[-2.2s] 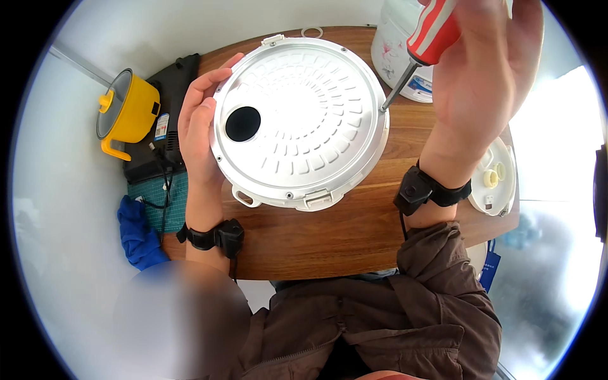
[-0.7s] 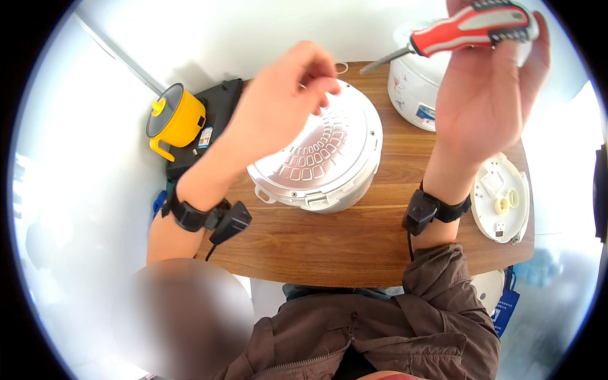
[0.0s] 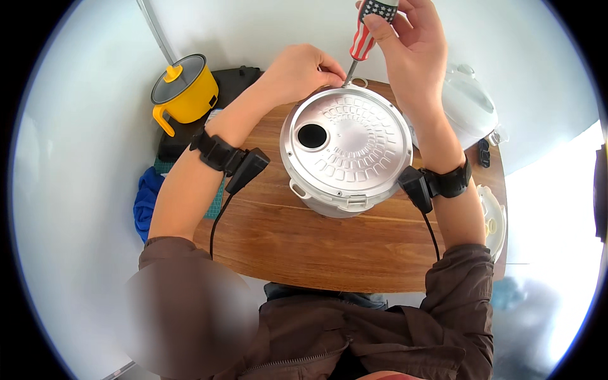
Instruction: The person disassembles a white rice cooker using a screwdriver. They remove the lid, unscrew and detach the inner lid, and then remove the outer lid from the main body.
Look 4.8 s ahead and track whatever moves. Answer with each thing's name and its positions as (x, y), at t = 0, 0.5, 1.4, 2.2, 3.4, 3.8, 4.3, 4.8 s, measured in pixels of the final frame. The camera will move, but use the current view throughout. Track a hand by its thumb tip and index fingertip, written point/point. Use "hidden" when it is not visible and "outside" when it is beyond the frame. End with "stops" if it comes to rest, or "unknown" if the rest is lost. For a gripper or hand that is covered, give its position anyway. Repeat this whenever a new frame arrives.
red and white flag-pattern screwdriver: (365, 38) (361, 36) (352, 32) (361, 36) (348, 33) (343, 35) (356, 35) (368, 34)
right hand: (370, 22)/outside (365, 16)/outside outside (364, 0)/outside (344, 14)/outside (330, 5)/outside (357, 14)/outside (377, 12)/outside

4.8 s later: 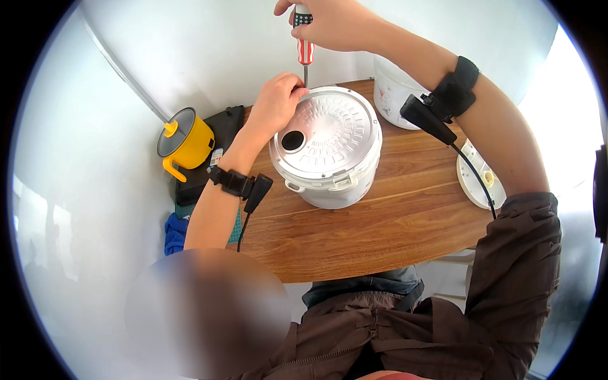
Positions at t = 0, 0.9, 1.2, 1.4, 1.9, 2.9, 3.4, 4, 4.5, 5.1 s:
red and white flag-pattern screwdriver: (305, 46) hidden hidden hidden (502, 101) (431, 137) (417, 141) (412, 144) (415, 145) (418, 146)
round metal inner lid: (326, 132) (326, 132) (326, 132) (326, 132) (326, 132) (309, 66) (503, 169) (492, 174) stops
white plastic lid ring frame: (326, 138) (326, 138) (326, 138) (326, 138) (326, 138) (326, 138) (326, 138) (326, 138) (326, 138) (345, 135)
left hand: (305, 91)/(300, 88) (430, 147)/(433, 144) (471, 173)/(470, 172) (474, 174)/(473, 173) (409, 156)/(407, 119) (242, 107)/(292, 89) (500, 211)/(497, 169) (480, 207)/(482, 175) (434, 192)/(440, 168) (353, 186)/(349, 171)
right hand: (302, 27)/(285, 13) (566, 68)/(552, 48) (575, 94)/(566, 82) (571, 110)/(563, 100) (519, 113)/(507, 108) (447, 143)/(438, 142) (441, 146)/(434, 145) (433, 145)/(429, 147) (443, 146)/(436, 147) (436, 148)/(433, 146)

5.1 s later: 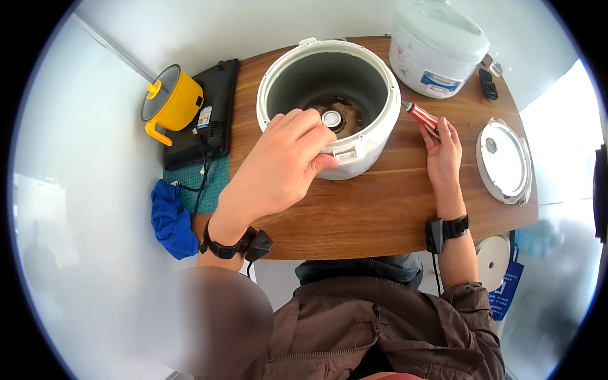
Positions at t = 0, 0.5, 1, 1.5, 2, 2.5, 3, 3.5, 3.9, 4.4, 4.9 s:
red and white flag-pattern screwdriver: (422, 116) (419, 115) (420, 115) (425, 118) (438, 116) (423, 123) (415, 92) (401, 101) (404, 107) (401, 115) (400, 117)
white rice cooker body: (331, 109) (331, 109) (331, 109) (329, 112) (336, 104) (337, 109) (337, 101) (329, 82) (332, 96) (334, 97) (336, 100)
white plastic lid ring frame: (329, 99) (333, 43) (285, 14) (286, 25) (220, 50) (196, 83) (220, 80) (304, 45) (332, 62) (336, 68) (337, 73)
left hand: (334, 164)/(328, 145) (315, 78)/(297, 46) (228, 26)/(259, 17) (278, 36)/(301, 26) (251, 72)/(256, 58) (222, 112)/(246, 87) (220, 84)/(254, 68) (252, 94)/(271, 79) (286, 81)/(289, 77) (287, 67)/(289, 63) (289, 63)/(284, 64)
right hand: (443, 120)/(439, 118) (442, 120)/(437, 118) (442, 120)/(439, 119) (446, 121)/(440, 121) (457, 122)/(444, 119) (438, 122)/(418, 110) (400, 115)/(402, 94) (392, 108)/(391, 85) (400, 117)/(399, 94) (400, 123)/(392, 101) (397, 125)/(391, 103)

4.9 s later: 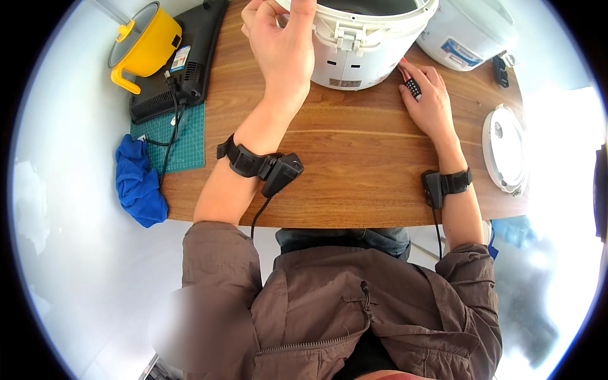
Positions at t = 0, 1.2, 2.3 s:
red and white flag-pattern screwdriver: (409, 80) (397, 83) (397, 83)
white rice cooker body: (356, 42) (356, 52) (362, 63)
white plastic lid ring frame: (359, 13) (350, 27) hidden
left hand: outside (323, 23)/outside (369, 55)/outside
right hand: (405, 87)/(403, 63) (374, 10)/(381, 17) (379, 6)/(387, 17)

